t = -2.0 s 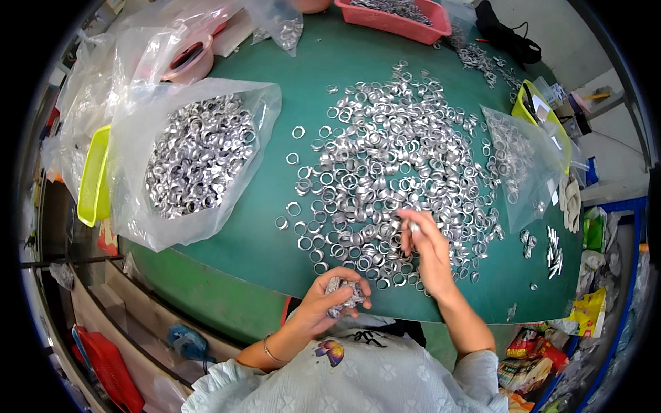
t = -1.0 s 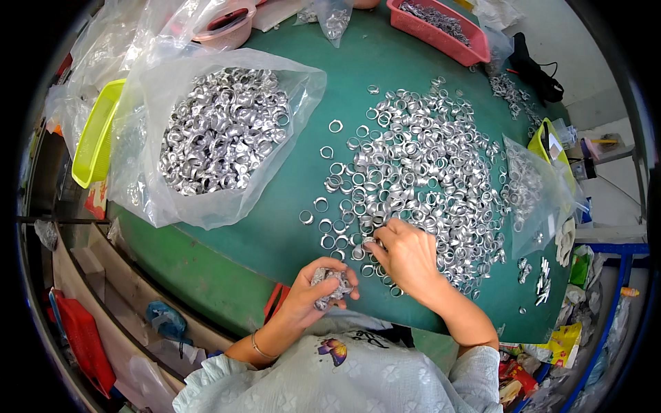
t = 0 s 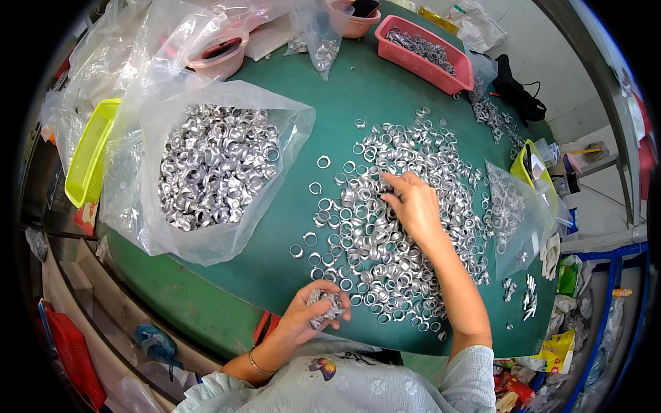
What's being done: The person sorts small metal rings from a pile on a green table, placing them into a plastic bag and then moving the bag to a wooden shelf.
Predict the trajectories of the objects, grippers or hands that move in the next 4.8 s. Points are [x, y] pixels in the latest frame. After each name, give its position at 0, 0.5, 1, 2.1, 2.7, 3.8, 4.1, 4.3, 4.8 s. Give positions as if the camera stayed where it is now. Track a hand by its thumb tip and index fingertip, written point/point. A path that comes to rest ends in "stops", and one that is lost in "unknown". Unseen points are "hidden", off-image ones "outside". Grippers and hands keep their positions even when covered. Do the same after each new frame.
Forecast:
large handful of silver rings: [324, 308] [323, 308] [317, 309] hidden [310, 307] [307, 304] stops
small handful of silver rings: [446, 232] [464, 224] [477, 218] hidden hidden hidden [499, 265] stops
left hand: [324, 303]/[336, 289] [321, 302]/[330, 289] [311, 301]/[321, 287] unknown
right hand: [387, 197]/[385, 178] [418, 228]/[413, 229] [468, 211]/[467, 204] [413, 237]/[407, 223] [420, 239]/[421, 226] [466, 245]/[472, 240] [515, 251]/[506, 245] [510, 252]/[506, 246] [508, 251]/[501, 242]

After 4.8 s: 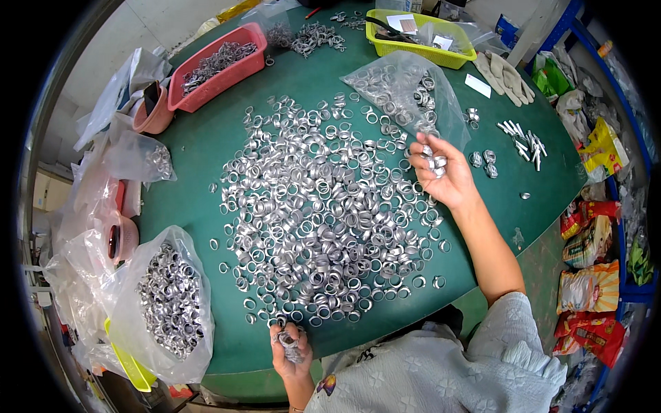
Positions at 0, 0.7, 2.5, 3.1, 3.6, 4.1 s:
small handful of silver rings: [436, 162] [423, 185] hidden hidden hidden hidden
right hand: [433, 138]/[416, 138] [411, 200]/[412, 188] [404, 179]/[404, 190] [429, 149]/[430, 145] [440, 159]/[444, 160] [430, 177]/[440, 183]

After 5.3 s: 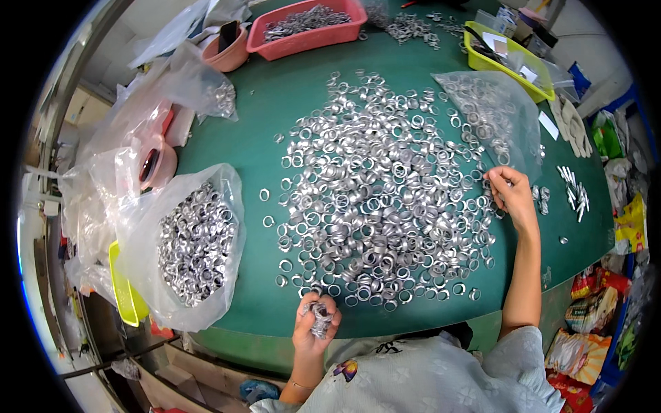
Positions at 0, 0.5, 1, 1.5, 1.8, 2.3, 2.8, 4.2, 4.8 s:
large handful of silver rings: [319, 319] [306, 321] [312, 318] [312, 318] [311, 318] [313, 311] [314, 308] [455, 227] hidden
left hand: [304, 315]/[311, 294] [283, 315]/[295, 303] [296, 319]/[299, 298] [298, 316]/[300, 296] [298, 315]/[302, 293] [289, 312]/[303, 278] [300, 313]/[304, 276] [467, 203]/[461, 177] [498, 77]/[499, 78]
right hand: [491, 171]/[487, 181] [484, 176]/[480, 182] [485, 175]/[481, 180] [483, 175]/[478, 179] [482, 174]/[477, 179] [483, 174]/[479, 178] [483, 172]/[479, 176] [441, 205]/[440, 196] [420, 214]/[421, 215]

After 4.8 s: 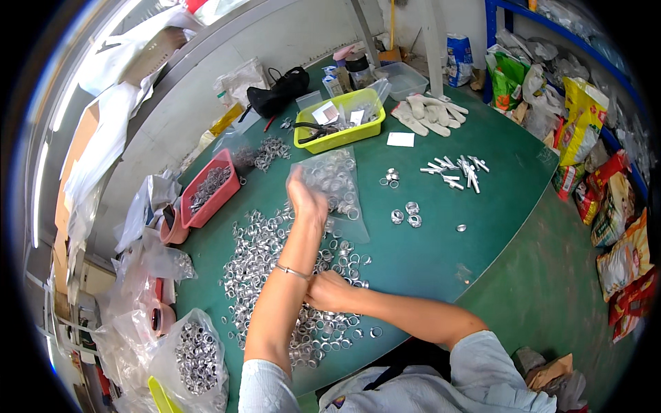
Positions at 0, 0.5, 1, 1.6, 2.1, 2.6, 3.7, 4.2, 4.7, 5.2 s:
small handful of silver rings: hidden hidden [323, 256] [349, 301] [344, 327] hidden [513, 177] [509, 185] [505, 195] [505, 195]
single silver ring: [462, 227] [462, 227] [462, 227] [462, 227] [462, 227] [462, 227] [462, 227] [462, 227] [459, 228] [445, 232]
left hand: [301, 165]/[312, 158] [387, 247]/[393, 232] [329, 324]/[328, 312] [302, 363]/[303, 356] [323, 360]/[331, 338] [310, 362]/[285, 342] unknown
right hand: [306, 293]/[311, 293] [300, 285]/[306, 282] [320, 227]/[308, 242] [357, 263]/[338, 279] [343, 314]/[346, 313] [430, 240]/[435, 239] [505, 170]/[514, 166] [501, 179]/[507, 173] [464, 214]/[468, 210] [450, 216]/[455, 229]

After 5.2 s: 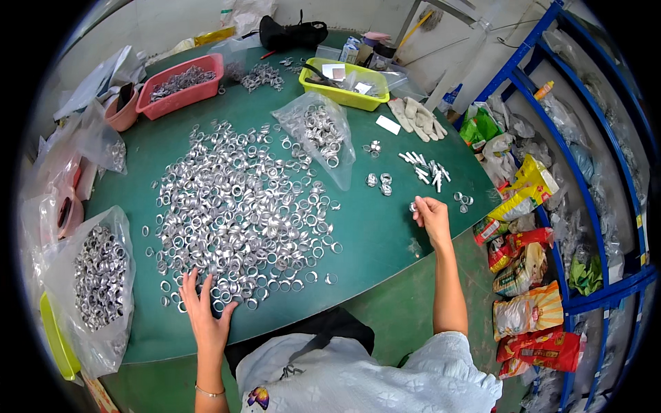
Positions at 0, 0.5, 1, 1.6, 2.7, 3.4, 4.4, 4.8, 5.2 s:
small clear plastic bag of metal rings: [321, 131] [321, 131] [321, 131] [321, 131] [319, 130] [341, 75] [368, 395] [100, 412] hidden
cluster of wide shiny silver rings: [381, 183] [381, 183] [376, 180] [406, 209] hidden [394, 60] hidden hidden hidden
left hand: [230, 306]/[209, 277] [234, 306]/[210, 277] [232, 305]/[211, 276] [237, 303]/[211, 274] [235, 307]/[216, 283] [239, 310]/[223, 288] [288, 405]/[272, 390] unknown
right hand: [415, 199]/[413, 212] [357, 208]/[359, 206] [367, 186]/[375, 173] [414, 189]/[407, 192] [344, 152]/[349, 162] [389, 35]/[395, 48] [430, 343]/[436, 336] [70, 340]/[133, 346] unknown

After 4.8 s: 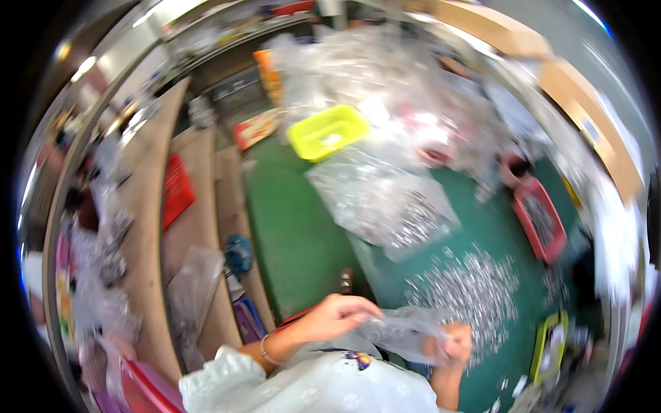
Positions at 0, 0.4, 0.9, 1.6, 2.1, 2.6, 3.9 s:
small clear plastic bag of metal rings: [405, 332] [299, 238] [151, 178] [128, 169] [123, 167] [123, 167] hidden
cluster of wide shiny silver rings: hidden hidden [180, 148] hidden hidden [150, 211] [328, 311]
left hand: [369, 315]/[381, 313] [265, 221]/[269, 198] [132, 177]/[132, 172] [110, 179]/[107, 179] [130, 176]/[126, 182] [147, 227]/[144, 227] [351, 317]/[348, 328]
right hand: [451, 347]/[444, 356] [367, 253]/[374, 267] [178, 136]/[188, 146] [111, 145]/[107, 151] [120, 144]/[120, 149] [139, 211]/[142, 216] [323, 321]/[333, 334]

